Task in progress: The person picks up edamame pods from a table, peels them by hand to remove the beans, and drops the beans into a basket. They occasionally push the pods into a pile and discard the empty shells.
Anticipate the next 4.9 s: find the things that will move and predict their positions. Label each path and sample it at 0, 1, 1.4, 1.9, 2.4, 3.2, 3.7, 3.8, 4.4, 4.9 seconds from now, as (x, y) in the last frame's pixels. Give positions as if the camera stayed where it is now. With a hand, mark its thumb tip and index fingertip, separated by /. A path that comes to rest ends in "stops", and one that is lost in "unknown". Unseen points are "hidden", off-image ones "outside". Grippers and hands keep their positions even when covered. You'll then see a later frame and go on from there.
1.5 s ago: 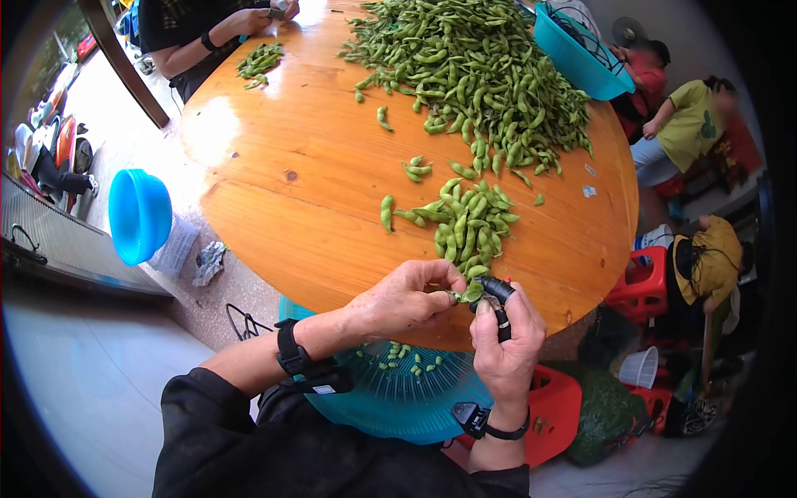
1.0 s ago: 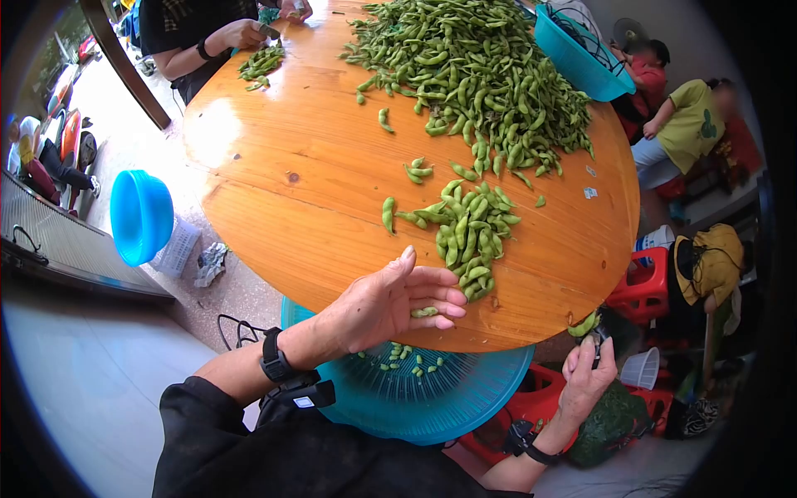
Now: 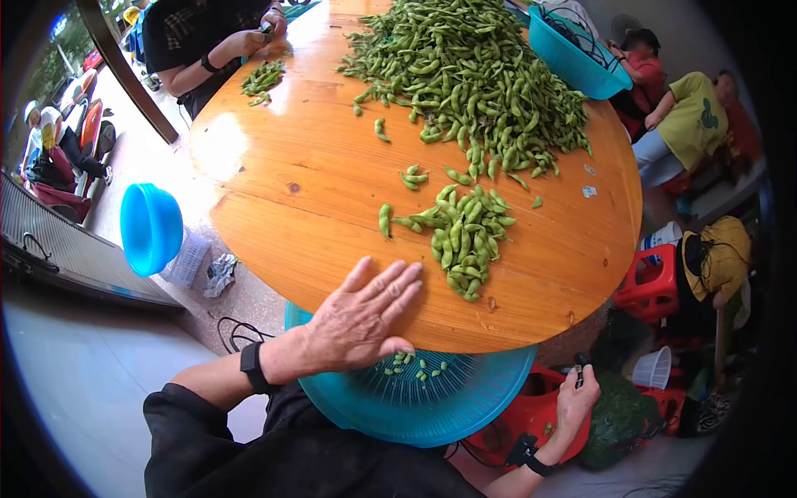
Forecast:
green edamame pod: (385, 220) (385, 220) (376, 214) (374, 211) (389, 218) (441, 340) (438, 352) (438, 346) (439, 352) (436, 362)
left hand: (413, 352)/(414, 281) (424, 360)/(441, 296) (360, 289)/(354, 231) (223, 166)/(213, 173) (374, 221)/(377, 213) (430, 341)/(425, 340) (441, 358)/(436, 358) (439, 357)/(432, 354) (436, 365)/(431, 356) (430, 355)/(420, 374)
right hand: (576, 370)/(575, 361) (575, 366)/(577, 353) (572, 363)/(573, 349) (570, 355)/(572, 341) (569, 355)/(570, 339) (445, 359)/(438, 340) (450, 354)/(445, 343) (448, 356)/(444, 344) (444, 358)/(442, 341) (442, 366)/(440, 347)

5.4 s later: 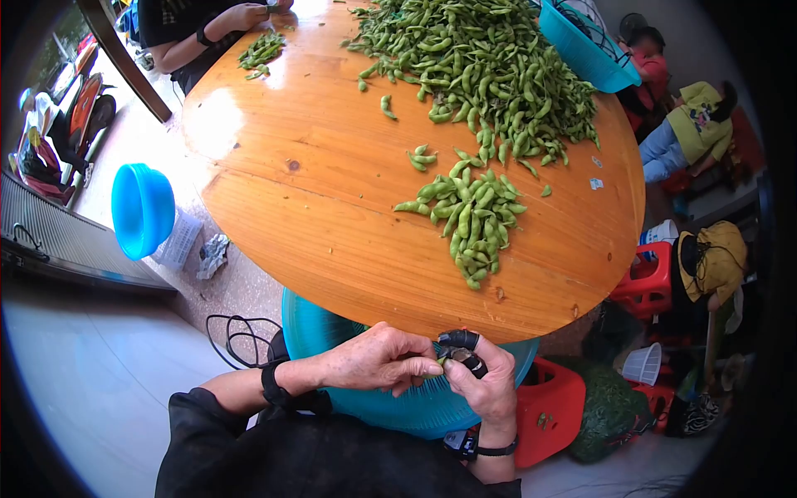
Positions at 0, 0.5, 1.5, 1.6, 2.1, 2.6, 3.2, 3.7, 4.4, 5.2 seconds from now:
green edamame pod: (442, 361) (439, 366) (442, 365) (440, 366) (548, 374) hidden hidden hidden hidden hidden
green edamame pod: hidden hidden hidden hidden hidden (432, 231) (465, 300) (467, 309) (465, 334) (443, 347)
left hand: (440, 360)/(423, 374) (436, 377)/(427, 368) (442, 371)/(442, 372) (439, 372)/(443, 371) (440, 349)/(455, 335) (422, 258)/(429, 246) (449, 311)/(441, 311) (446, 320)/(443, 318) (457, 341)/(448, 321) (441, 334)/(464, 324)
right hand: (446, 363)/(444, 340) (443, 368)/(442, 347) (454, 363)/(454, 342) (453, 367)/(451, 345) (594, 365)/(593, 368) (521, 348)/(518, 327) (464, 323)/(450, 317) (465, 337)/(453, 313) (461, 347)/(455, 339) (454, 353)/(459, 342)

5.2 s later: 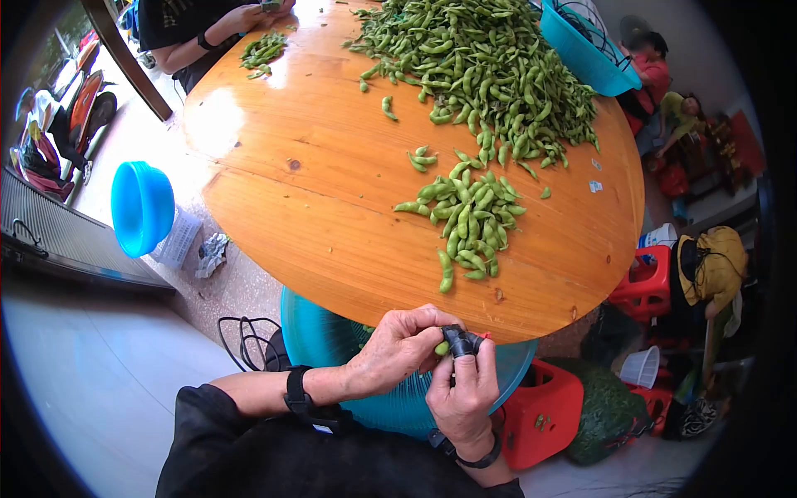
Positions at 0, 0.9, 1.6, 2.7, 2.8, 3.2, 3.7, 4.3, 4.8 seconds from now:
green edamame pod: (442, 347) (458, 351) (444, 377) hidden hidden hidden hidden hidden hidden
green edamame pod: (446, 271) (446, 271) (446, 271) (446, 271) (446, 271) (451, 276) (465, 352) (467, 341) (468, 342)
left hand: (439, 335)/(462, 324) (454, 361)/(457, 357) (445, 372)/(442, 376) (253, 253)/(251, 250) (325, 266)/(332, 254) (431, 290)/(452, 278) (462, 356)/(464, 354) (458, 345)/(461, 342) (457, 345)/(454, 344)
right hand: (452, 353)/(457, 342) (471, 369)/(466, 346) (460, 381)/(451, 364) (521, 354)/(521, 333) (515, 350)/(513, 330) (508, 353)/(506, 334) (495, 322)/(493, 299) (479, 354)/(474, 329) (477, 355)/(468, 333)

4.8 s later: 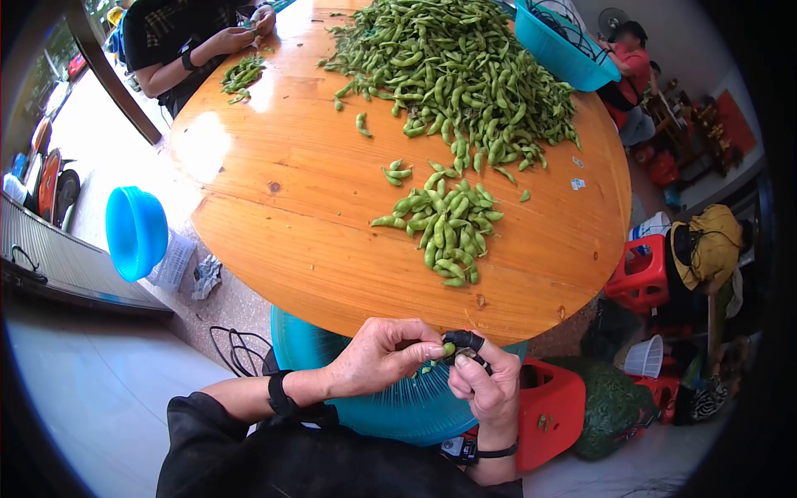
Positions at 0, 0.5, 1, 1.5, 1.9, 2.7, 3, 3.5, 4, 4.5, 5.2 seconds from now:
green edamame pod: (448, 349) (438, 347) (443, 349) (440, 355) (441, 367) (445, 359) (447, 366) (447, 375) (436, 364) (432, 355) (492, 356)
left hand: (438, 352)/(436, 352) (441, 353)/(439, 346) (429, 344)/(430, 335) (432, 351)/(436, 338) (425, 404)/(436, 363) (434, 366)/(432, 360) (435, 376)/(431, 372) (430, 365)/(434, 381) (437, 376)/(430, 363) (423, 360)/(442, 339) (428, 374)/(447, 332)
right hand: (459, 361)/(449, 340) (454, 358)/(451, 341) (440, 354)/(454, 321) (436, 360)/(450, 331) (447, 371)/(457, 322) (454, 374)/(443, 354) (457, 375)/(446, 360) (461, 378)/(446, 361) (445, 381)/(444, 369) (435, 368)/(443, 357) (510, 367)/(511, 355)

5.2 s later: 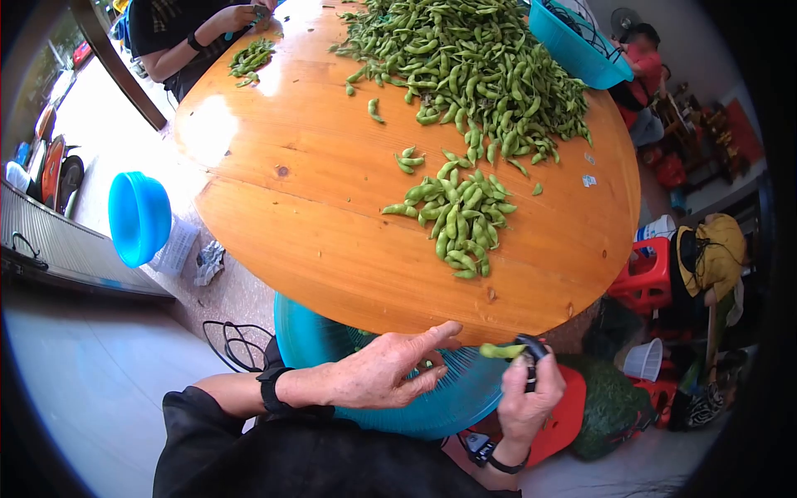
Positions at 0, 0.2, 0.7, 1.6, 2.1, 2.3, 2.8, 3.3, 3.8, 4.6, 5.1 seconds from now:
green edamame pod: (501, 351) (555, 350) hidden hidden hidden hidden hidden hidden hidden hidden hidden
green edamame pod: (466, 274) (469, 270) (473, 298) (460, 336) (448, 336) (446, 321) (452, 329) (439, 344) (437, 350) (558, 354) hidden
left hand: (437, 368)/(458, 325) (444, 297)/(472, 274) (463, 298)/(461, 294) (448, 326)/(447, 322) (447, 344)/(448, 328) (442, 318)/(451, 316) (441, 317)/(454, 328) (448, 328)/(451, 348) (443, 324)/(449, 331) (448, 375)/(458, 361) (466, 295)/(468, 279)
right hand: (519, 364)/(520, 351) (580, 366)/(583, 362) (500, 339)/(496, 313) (465, 345)/(454, 328) (453, 353)/(455, 350) (452, 348)/(463, 331) (448, 345)/(466, 323) (439, 360)/(449, 333) (447, 346)/(450, 327) (575, 360)/(577, 350) (516, 343)/(510, 323)

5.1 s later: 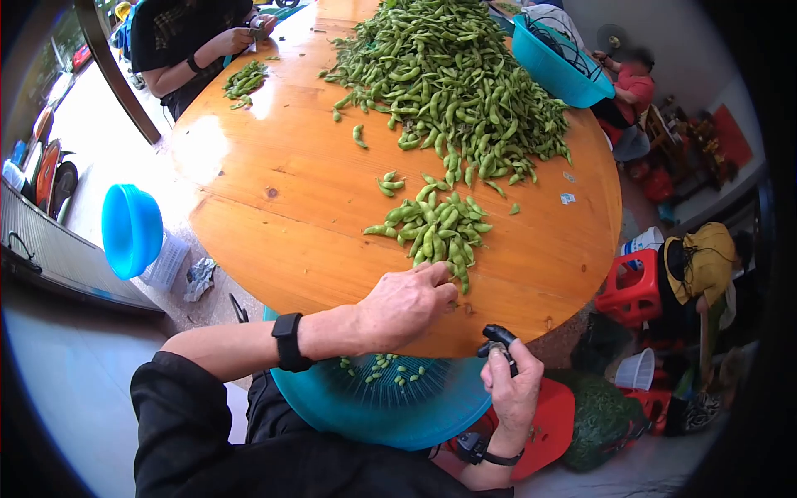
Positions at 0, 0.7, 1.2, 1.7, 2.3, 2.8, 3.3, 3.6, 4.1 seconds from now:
green edamame pod: (450, 290) (439, 340) (432, 360) (540, 344) hidden hidden hidden hidden hidden
green edamame pod: (439, 282) (439, 282) (439, 282) (442, 279) (448, 344) (441, 361) (438, 352) (434, 345) (434, 352)
left hand: (443, 309)/(444, 295) (430, 343)/(419, 338) (433, 347)/(424, 360) (426, 291)/(430, 279) (439, 354)/(433, 350) (428, 360)/(423, 361) (435, 359)/(422, 364) (433, 347)/(433, 359) (421, 352)/(438, 353)
right hand: (493, 354)/(486, 335) (444, 356)/(431, 335) (443, 359)/(435, 346) (544, 355)/(541, 347) (455, 360)/(446, 337) (453, 365)/(440, 350) (448, 362)/(441, 352) (442, 361)/(444, 350) (450, 362)/(449, 351)

